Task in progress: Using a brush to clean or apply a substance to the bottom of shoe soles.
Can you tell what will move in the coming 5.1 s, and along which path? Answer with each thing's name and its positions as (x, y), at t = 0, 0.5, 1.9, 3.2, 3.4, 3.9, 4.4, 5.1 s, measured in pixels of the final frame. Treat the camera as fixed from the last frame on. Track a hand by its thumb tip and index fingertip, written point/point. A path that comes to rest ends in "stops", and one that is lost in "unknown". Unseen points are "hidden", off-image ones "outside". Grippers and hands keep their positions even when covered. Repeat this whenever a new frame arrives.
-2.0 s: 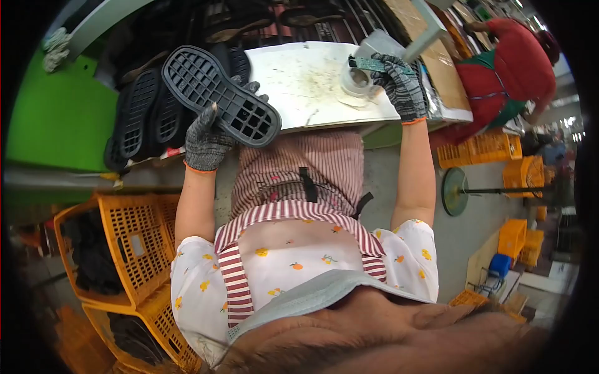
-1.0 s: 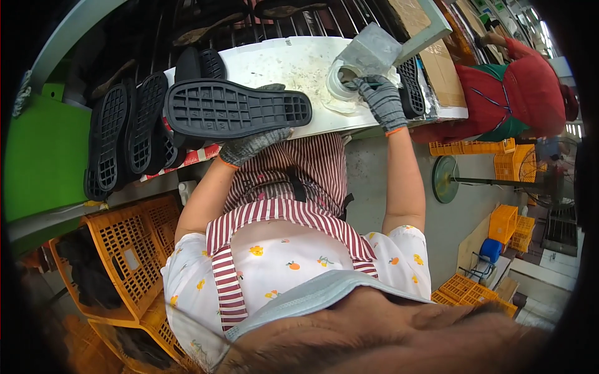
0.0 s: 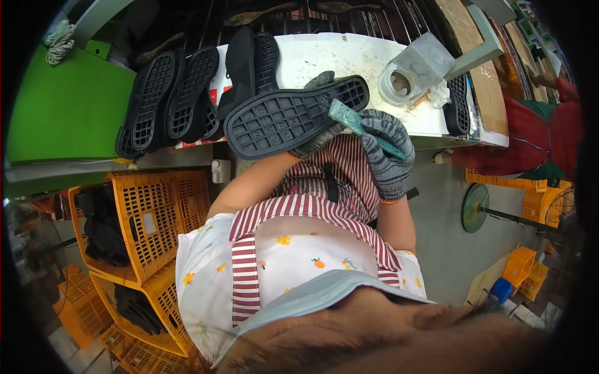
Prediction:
black grid-pattern shoe sole: (296, 115) hidden (307, 129) (317, 122) (319, 120) (330, 126) (342, 131) (321, 93)
teal brush: (365, 128) (375, 127) (333, 144) (322, 150) (317, 154) (334, 133) (348, 123) (422, 88)
right hand: (361, 136)/(367, 122) (370, 133)/(379, 120) (327, 151)/(332, 138) (319, 158)/(320, 143) (313, 164)/(313, 150) (337, 147)/(334, 129) (356, 130)/(344, 114) (428, 89)/(426, 81)

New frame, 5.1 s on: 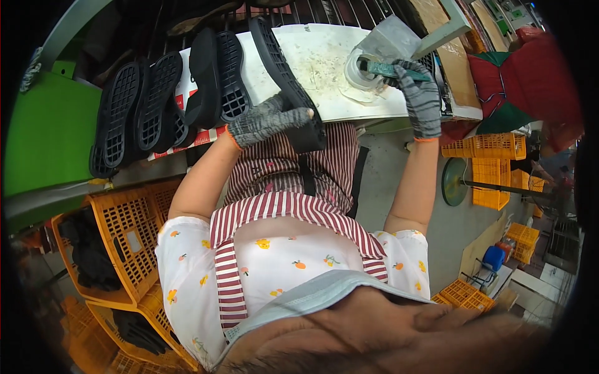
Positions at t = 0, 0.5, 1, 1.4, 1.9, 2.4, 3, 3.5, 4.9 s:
black grid-pattern shoe sole: (289, 86) (294, 83) (304, 93) (313, 104) (320, 109) (314, 108) (304, 89) (297, 83) (301, 104)
teal brush: (391, 70) (385, 77) (388, 85) (360, 91) (379, 76) (358, 91) (332, 114) (327, 121) (374, 66)
left hand: (309, 115)/(304, 101) (280, 102)/(291, 82) (261, 99)/(298, 101) (271, 108)/(307, 111) (278, 115)/(306, 112) (278, 114)/(301, 110) (274, 93)/(297, 91) (273, 77)/(299, 77) (264, 101)/(298, 110)
right hand: (398, 71)/(395, 63) (388, 70)/(389, 75) (400, 86)/(391, 77) (366, 96)/(364, 82) (376, 81)/(383, 72) (357, 94)/(362, 83) (329, 123)/(333, 106) (325, 133)/(326, 115) (382, 62)/(372, 58)

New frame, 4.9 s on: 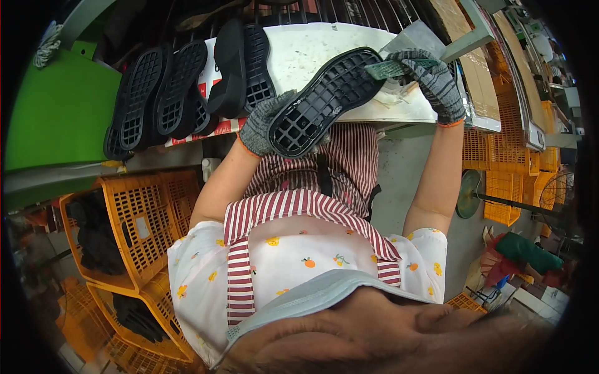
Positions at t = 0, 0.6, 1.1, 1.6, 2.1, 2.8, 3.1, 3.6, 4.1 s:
black grid-pattern shoe sole: (326, 100) (320, 87) (331, 100) (337, 111) (342, 108) (342, 107) (334, 94) (324, 81) (334, 94)
teal brush: (399, 67) (369, 101) (355, 103) (405, 87) (409, 89) (400, 88) (378, 98) (365, 132) (395, 79)
left hand: (289, 94)/(322, 106) (281, 87)/(310, 89) (296, 94)/(330, 103) (297, 107)/(320, 107) (315, 112)/(330, 105) (322, 118)/(333, 102) (318, 101)/(327, 88) (312, 86)/(321, 73) (311, 96)/(325, 88)
right hand: (407, 64)/(397, 60) (372, 110)/(366, 93) (360, 107)/(356, 93) (404, 88)/(411, 80) (411, 86)/(411, 85) (395, 88)/(400, 81) (371, 103)/(375, 94) (360, 139)/(365, 126) (393, 82)/(396, 69)

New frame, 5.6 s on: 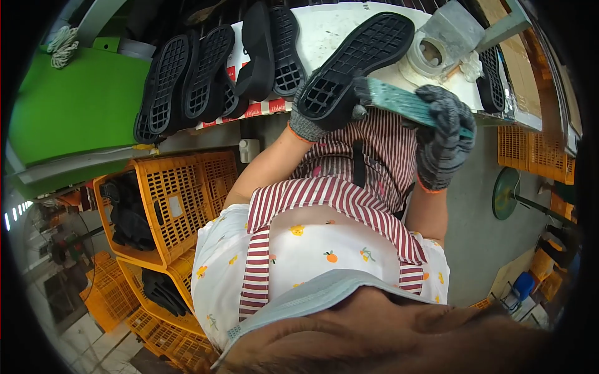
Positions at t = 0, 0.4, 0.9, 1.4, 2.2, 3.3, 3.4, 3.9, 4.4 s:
black grid-pattern shoe sole: (353, 67) (363, 72) (355, 60) (359, 51) (339, 24) hidden hidden hidden hidden
teal brush: (414, 106) (437, 70) (369, 102) (385, 88) (436, 84) (410, 74) (414, 77) (456, 77) (448, 61)
black grid-pattern shoe sole: (256, 51) (256, 51) (256, 51) (256, 51) (256, 51) (256, 51) (256, 51) (254, 48) (235, 38)
left hand: (346, 93)/(359, 69) (327, 72)/(360, 76) (324, 70)/(347, 65) (334, 55)/(352, 49) (369, 91)/(327, 29) (271, 3)/outside (291, 45)/(261, 13) (272, 69)/(249, 51) (213, 54)/(231, 42)
right hand: (444, 109)/(432, 99) (442, 75)/(444, 62) (376, 118)/(367, 101) (389, 99)/(383, 81) (444, 103)/(447, 90) (425, 86)/(423, 73) (433, 87)/(430, 74) (478, 84)/(467, 72) (436, 57)/(440, 53)

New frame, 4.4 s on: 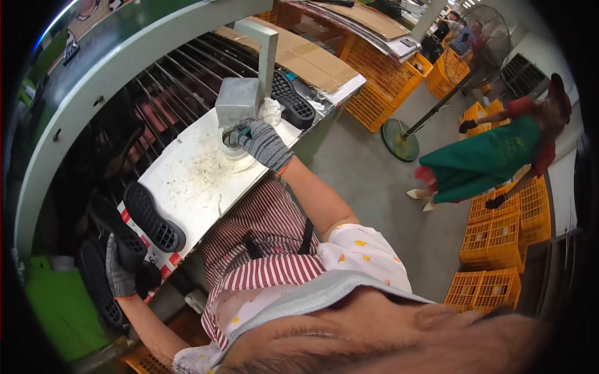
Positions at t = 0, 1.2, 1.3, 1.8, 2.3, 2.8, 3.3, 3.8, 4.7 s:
teal brush: (241, 133) (237, 139) (243, 135) (250, 141) (214, 203) (216, 201) (225, 183) (217, 196) (194, 250)
black grid-pattern shoe sole: (118, 230) (154, 221) (157, 220) (165, 235) (175, 237) (178, 243) (186, 247) hidden hidden
left hand: (113, 249)/(118, 234) (203, 210)/(162, 183) (207, 204)/(165, 181) (207, 205)/(164, 190) (207, 212)/(173, 193) (198, 213)/(189, 189) (217, 212)/(204, 193) unknown
right hand: (231, 139)/(233, 133) (234, 137)/(237, 137) (238, 133)/(241, 134) (252, 136)/(254, 136) (223, 203)/(217, 194) (222, 207)/(216, 195) (228, 188)/(226, 177) (222, 201)/(218, 190) (203, 263)/(194, 252)

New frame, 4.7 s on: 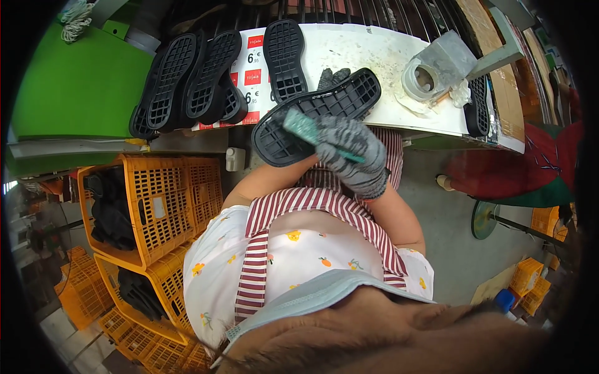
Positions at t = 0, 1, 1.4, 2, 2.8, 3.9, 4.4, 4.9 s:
teal brush: (322, 135) (319, 152) (328, 141) (357, 118) (377, 118) (439, 92) (419, 101) (436, 89)
black grid-pattern shoe sole: hidden hidden hidden (350, 118) (360, 133) (344, 88) (359, 102) (369, 113)
right hand: (317, 154)/(320, 137) (316, 171)/(317, 149) (331, 157)/(328, 140) (369, 129)/(360, 113) (390, 115)/(375, 103) (453, 88)/(447, 89) (430, 102)/(424, 89) (438, 93)/(440, 82)

